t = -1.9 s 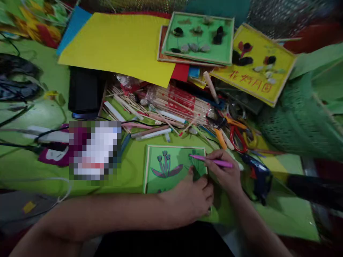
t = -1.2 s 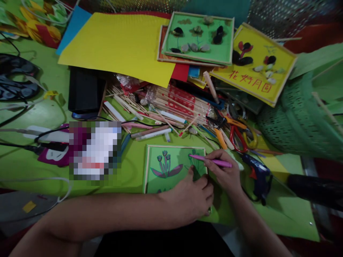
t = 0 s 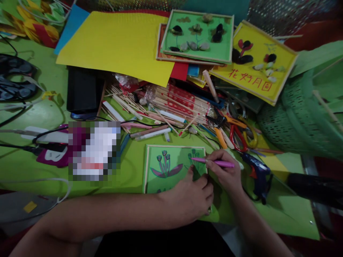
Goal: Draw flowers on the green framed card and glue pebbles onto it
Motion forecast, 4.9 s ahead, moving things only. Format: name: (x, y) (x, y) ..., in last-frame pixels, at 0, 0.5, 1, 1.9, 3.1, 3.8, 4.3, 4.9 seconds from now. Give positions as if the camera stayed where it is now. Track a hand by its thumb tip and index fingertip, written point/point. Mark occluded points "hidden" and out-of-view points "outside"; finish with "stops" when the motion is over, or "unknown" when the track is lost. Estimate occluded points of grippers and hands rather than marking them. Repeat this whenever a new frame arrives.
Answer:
left hand: (209, 209)/(211, 190) (211, 210)/(212, 191) (210, 209)/(211, 192) (209, 210)/(212, 192) (209, 208)/(211, 192) (180, 142)/(179, 145) (171, 141)/(172, 144) (170, 141)/(171, 144)
right hand: (206, 160)/(209, 161) (206, 159)/(209, 161) (205, 160)/(209, 161) (205, 160)/(208, 160) (205, 159)/(208, 161) (212, 157)/(216, 158) (206, 159)/(209, 159) (207, 159)/(210, 160)

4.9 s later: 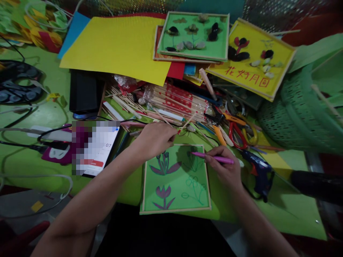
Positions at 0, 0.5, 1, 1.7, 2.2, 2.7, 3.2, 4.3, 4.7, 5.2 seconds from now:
pink marker pen: (213, 158) (223, 156) (221, 156) (221, 156) (221, 156) (222, 156) (220, 157) stops
left hand: (168, 139)/(169, 142) (177, 138)/(185, 115) (175, 142)/(186, 115) (177, 143)/(186, 115) unknown
right hand: (205, 156)/(209, 157) (216, 151)/(218, 154) (212, 153)/(216, 155) (212, 152)/(216, 155) (212, 152)/(216, 155) (213, 153)/(216, 155) (211, 154)/(215, 156) stops

